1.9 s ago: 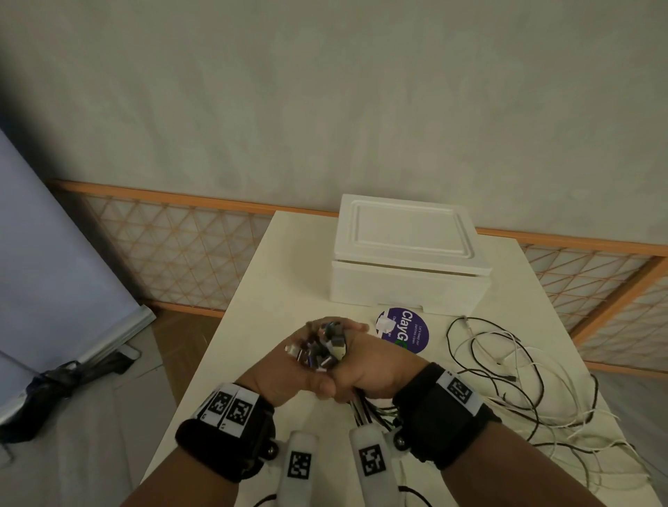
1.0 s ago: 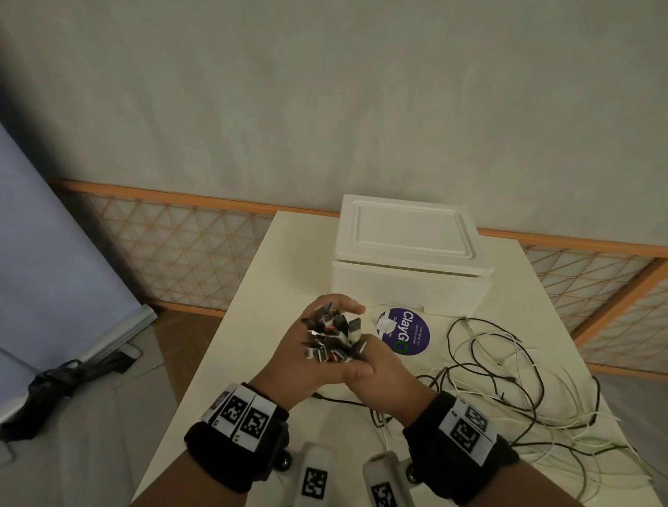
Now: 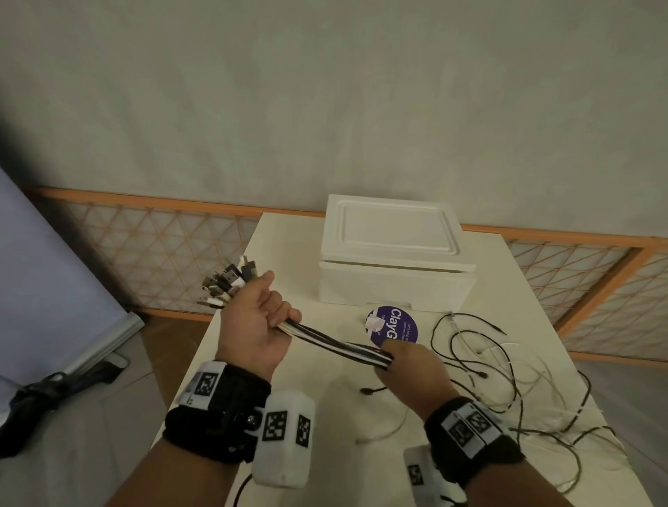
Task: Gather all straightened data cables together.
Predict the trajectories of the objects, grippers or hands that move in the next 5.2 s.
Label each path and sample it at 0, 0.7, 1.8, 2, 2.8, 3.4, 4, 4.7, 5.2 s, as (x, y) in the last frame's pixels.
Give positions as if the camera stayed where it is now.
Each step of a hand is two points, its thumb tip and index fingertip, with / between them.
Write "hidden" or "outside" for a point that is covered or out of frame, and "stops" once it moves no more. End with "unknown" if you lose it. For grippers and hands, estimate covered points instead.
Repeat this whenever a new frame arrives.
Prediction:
bundle of black and white data cables: (336, 346) (317, 340) (352, 360) (344, 350) (378, 308) (367, 221) (405, 213) (407, 281) (352, 228)
left hand: (275, 276)/(260, 302) (307, 296)/(311, 293) (332, 352)/(317, 352) (334, 374)/(320, 361) (335, 288)/(326, 299) (290, 156)/(288, 161) (383, 170)/(377, 189) (369, 232)/(357, 251) (292, 145)/(288, 158)
right hand: (379, 359)/(382, 361) (318, 348)/(329, 346) (366, 377)/(373, 374) (363, 356)/(373, 357) (444, 377)/(436, 358) (522, 405)/(538, 402) (408, 308)/(411, 297) (488, 310)/(496, 287) (463, 374)/(459, 363)

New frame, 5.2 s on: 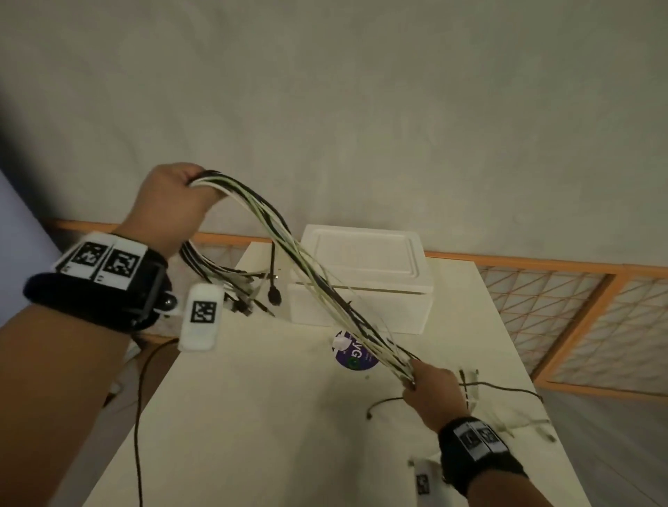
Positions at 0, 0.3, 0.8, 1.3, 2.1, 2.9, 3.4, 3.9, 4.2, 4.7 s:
bundle of black and white data cables: (292, 248) (308, 240) (333, 236) (328, 258) (301, 248) (286, 229) (289, 228) (306, 239) (296, 254) (292, 236)
left hand: (229, 181)/(227, 190) (234, 165)/(230, 173) (296, 184)/(292, 191) (276, 217)/(274, 224) (240, 192)/(238, 197) (211, 169)/(199, 174) (228, 173)/(217, 179) (266, 185)/(259, 192) (238, 183)/(236, 188) (234, 185)/(230, 191)
right hand: (408, 385)/(406, 376) (472, 426)/(482, 409) (358, 339)/(361, 333) (422, 381)/(431, 351) (420, 383)/(440, 372) (465, 408)/(461, 401) (415, 342)/(426, 362) (341, 337)/(342, 352) (386, 394)/(388, 389) (429, 395)/(430, 377)

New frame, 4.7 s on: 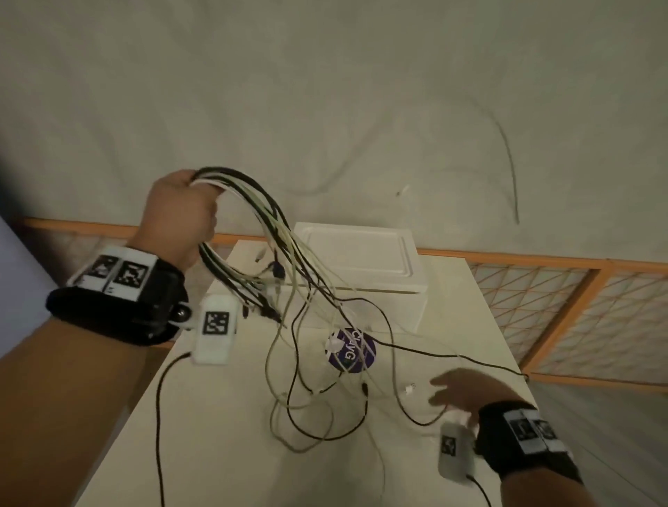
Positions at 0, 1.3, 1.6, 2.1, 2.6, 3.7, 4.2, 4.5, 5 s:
bundle of black and white data cables: (284, 238) (322, 316) (319, 282) (321, 257) (316, 274) (314, 271) (279, 237) (312, 272) (322, 321)
left hand: (220, 183)/(215, 191) (318, 315)/(318, 313) (256, 253)/(266, 249) (261, 219)/(266, 225) (291, 248)/(284, 259) (293, 256)/(294, 265) (223, 197)/(222, 206) (273, 251)/(278, 255) (296, 310)/(295, 318)
right hand: (427, 400)/(427, 381) (331, 336)/(326, 312) (388, 382)/(395, 378) (438, 442)/(435, 381) (337, 281)/(324, 308) (334, 256)/(316, 273) (386, 449)/(375, 429) (342, 317)/(355, 296) (349, 352)/(345, 352)

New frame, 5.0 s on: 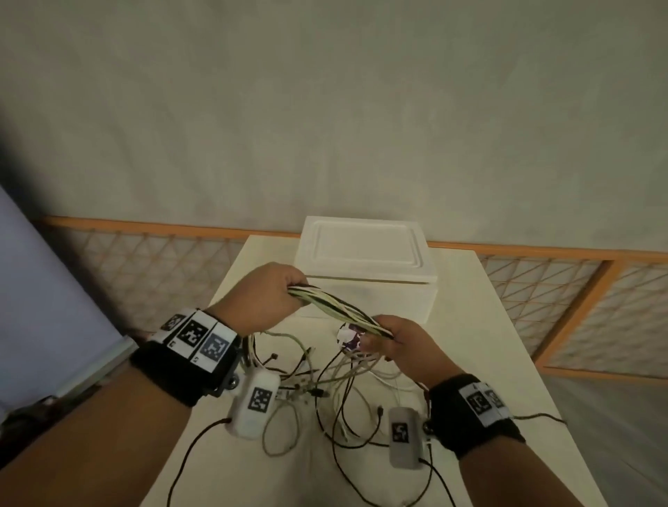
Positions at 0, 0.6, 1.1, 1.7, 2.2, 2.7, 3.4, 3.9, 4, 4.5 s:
bundle of black and white data cables: (336, 306) (322, 317) (308, 301) (325, 366) (324, 372) (312, 352) (271, 341) (262, 370) (260, 367) (265, 375)
left hand: (311, 296)/(311, 303) (319, 337)/(322, 303) (320, 297)/(330, 346) (250, 306)/(252, 317) (238, 308)/(235, 326) (224, 287)/(231, 311) (271, 306)/(273, 307) (283, 331)/(280, 333) stops
right hand: (362, 337)/(358, 337) (320, 324)/(322, 319) (324, 304)/(332, 307) (341, 403)/(357, 388) (365, 402)/(379, 398) (359, 385)/(373, 374) (273, 359)/(272, 339) (223, 288)/(238, 268) (218, 293)/(222, 288) (237, 294)/(236, 300)

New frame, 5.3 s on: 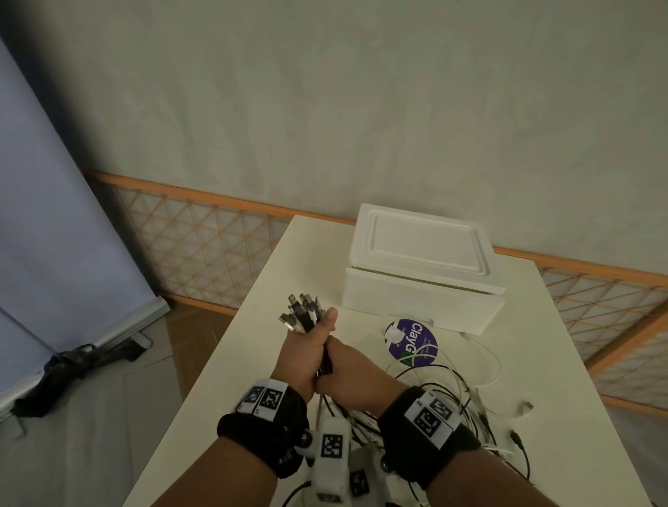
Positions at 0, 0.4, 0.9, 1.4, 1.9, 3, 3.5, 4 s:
bundle of black and white data cables: (325, 364) (315, 335) (319, 332) (323, 333) (324, 332) (330, 328) (326, 326) (326, 322)
left hand: (332, 308)/(336, 324) (288, 289)/(305, 289) (312, 295)/(315, 279) (318, 312)/(327, 313) (327, 352)/(334, 340) (322, 285)/(323, 295) (313, 282)/(331, 295) (320, 286)/(334, 285)
right hand: (317, 380)/(307, 340) (311, 353)/(321, 353) (316, 356)/(322, 355) (313, 370)/(330, 359) (314, 382)/(328, 364) (306, 353)/(328, 364) (307, 355)/(315, 355) (310, 353)/(320, 348)

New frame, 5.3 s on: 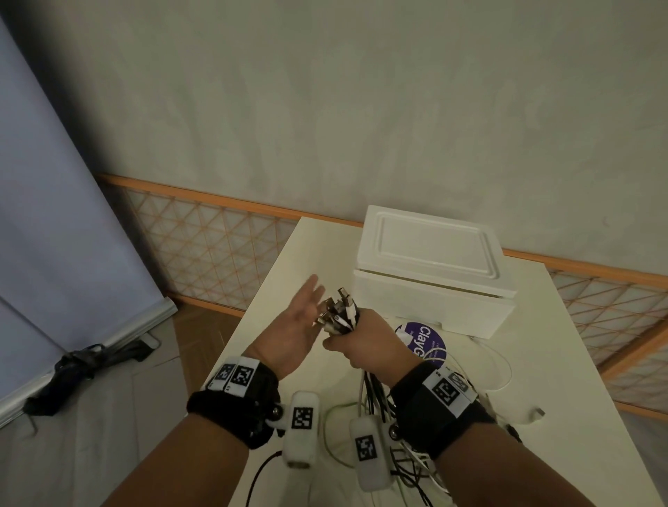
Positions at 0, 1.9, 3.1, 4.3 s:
bundle of black and white data cables: (344, 319) (342, 392) (339, 397) (334, 397)
left hand: (334, 296)/(337, 277) (340, 325)/(349, 334) (353, 339)/(359, 338) (347, 340)/(357, 340)
right hand: (324, 345)/(334, 341) (327, 290)/(315, 263) (299, 322)/(293, 304) (314, 332)/(306, 320)

